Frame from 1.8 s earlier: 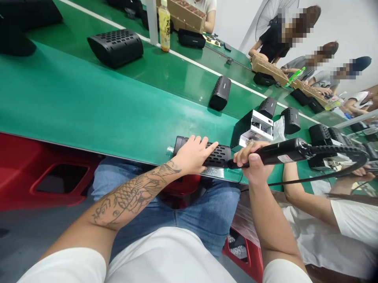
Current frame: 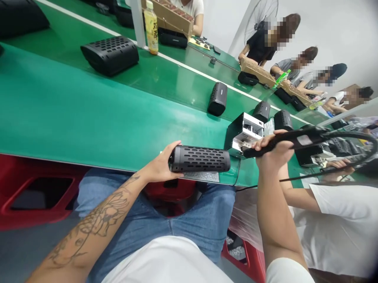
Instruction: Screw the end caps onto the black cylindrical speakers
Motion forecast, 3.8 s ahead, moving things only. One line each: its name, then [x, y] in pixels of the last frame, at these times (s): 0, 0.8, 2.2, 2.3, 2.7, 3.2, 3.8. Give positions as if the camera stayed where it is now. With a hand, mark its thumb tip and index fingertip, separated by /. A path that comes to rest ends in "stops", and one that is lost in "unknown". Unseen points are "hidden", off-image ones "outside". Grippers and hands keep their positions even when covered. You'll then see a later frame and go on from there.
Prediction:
black corded electric screwdriver: [283, 143] [240, 160] [281, 136] [279, 140] [276, 137] [257, 164] [206, 147]
right hand: [293, 139]/[274, 134] [228, 171]/[223, 163] [281, 129]/[276, 133] [278, 129]/[273, 135] [273, 127]/[269, 133] [248, 168]/[247, 152] [179, 156]/[194, 149]

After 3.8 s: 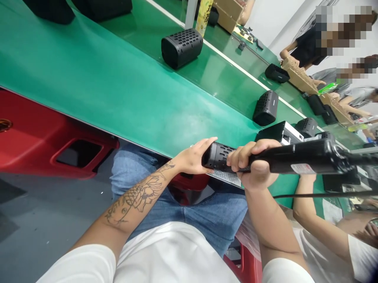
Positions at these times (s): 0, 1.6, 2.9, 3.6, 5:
black corded electric screwdriver: [286, 159] [298, 253] [208, 140] [213, 138] [358, 206]
black perforated cylindrical speaker: [224, 158] [207, 164] [215, 74] stops
black perforated cylindrical speaker: [105, 7] [105, 7] [105, 7] [177, 60] [224, 160]
left hand: [212, 173]/[217, 138] [186, 186]/[190, 149] [143, 34]/outside [163, 71]/[147, 57] [205, 170]/[210, 139]
right hand: [257, 161]/[255, 154] [305, 280]/[273, 267] [212, 137]/[202, 137] [227, 128]/[210, 130] [377, 226]/[330, 187]

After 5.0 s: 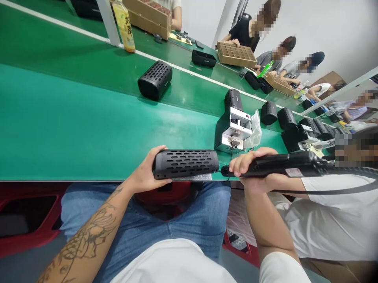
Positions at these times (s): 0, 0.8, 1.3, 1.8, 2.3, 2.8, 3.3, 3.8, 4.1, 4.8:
black corded electric screwdriver: [273, 166] [250, 163] [269, 123] [279, 153] [228, 159] [223, 161] [265, 125] [270, 144] [193, 165] [178, 164]
left hand: [170, 180]/[165, 147] [172, 180]/[166, 148] [173, 179]/[168, 149] [174, 179]/[168, 148] [176, 180]/[170, 148] [176, 181]/[170, 148] [174, 179]/[168, 149] [176, 179]/[169, 148] [179, 180]/[171, 148] [179, 179]/[172, 146]
right hand: [284, 178]/[256, 157] [242, 178]/[231, 168] [269, 114]/[260, 120] [291, 153]/[264, 141] [215, 169]/[212, 160] [204, 181]/[205, 168] [262, 115]/[257, 122] [279, 136]/[260, 131] [172, 187]/[177, 159] [152, 188]/[162, 171]

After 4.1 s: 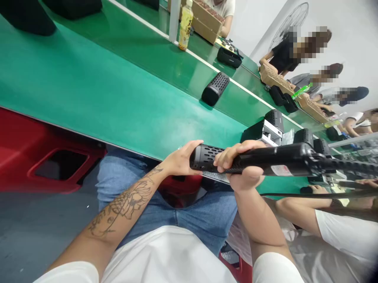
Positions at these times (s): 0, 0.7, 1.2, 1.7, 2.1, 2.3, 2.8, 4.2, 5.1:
black corded electric screwdriver: [269, 161] [238, 157] [310, 147] [302, 150] [315, 178] [297, 172] [293, 173] [290, 166] [300, 149]
left hand: [201, 173]/[202, 142] [202, 173]/[204, 141] [203, 199]/[198, 181] [208, 168]/[226, 154] [207, 166]/[218, 145] [207, 166]/[218, 145] [209, 169]/[219, 146] [207, 167]/[220, 143] [200, 170]/[203, 138]
right hand: [252, 173]/[240, 153] [212, 171]/[215, 160] [307, 136]/[290, 136] [302, 140]/[293, 145] [313, 179]/[297, 166] [285, 167]/[279, 165] [272, 173]/[270, 168] [261, 169]/[262, 163] [307, 144]/[291, 143]

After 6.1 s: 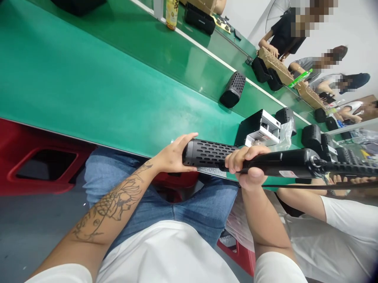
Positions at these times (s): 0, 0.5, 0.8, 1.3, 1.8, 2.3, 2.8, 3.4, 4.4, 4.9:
black corded electric screwdriver: [273, 164] [270, 160] [312, 134] [321, 154] [246, 155] [235, 158] [238, 144] [194, 125] hidden hidden
black perforated cylindrical speaker: [211, 155] [208, 154] [209, 154] [211, 154] [206, 153] [208, 154] [206, 157] [184, 59] hidden hidden
left hand: [196, 170]/[198, 134] [195, 169]/[195, 133] [194, 169]/[194, 133] [193, 169]/[196, 132] [196, 169]/[197, 132] [198, 171]/[199, 133] [193, 174]/[197, 140] [192, 68]/[169, 53] unknown
right hand: [253, 171]/[247, 162] [245, 171]/[243, 161] [304, 123]/[297, 129] [318, 147]/[302, 141] [213, 160]/[217, 153] [198, 174]/[207, 164] [239, 149]/[230, 136] [203, 105]/[187, 109] unknown

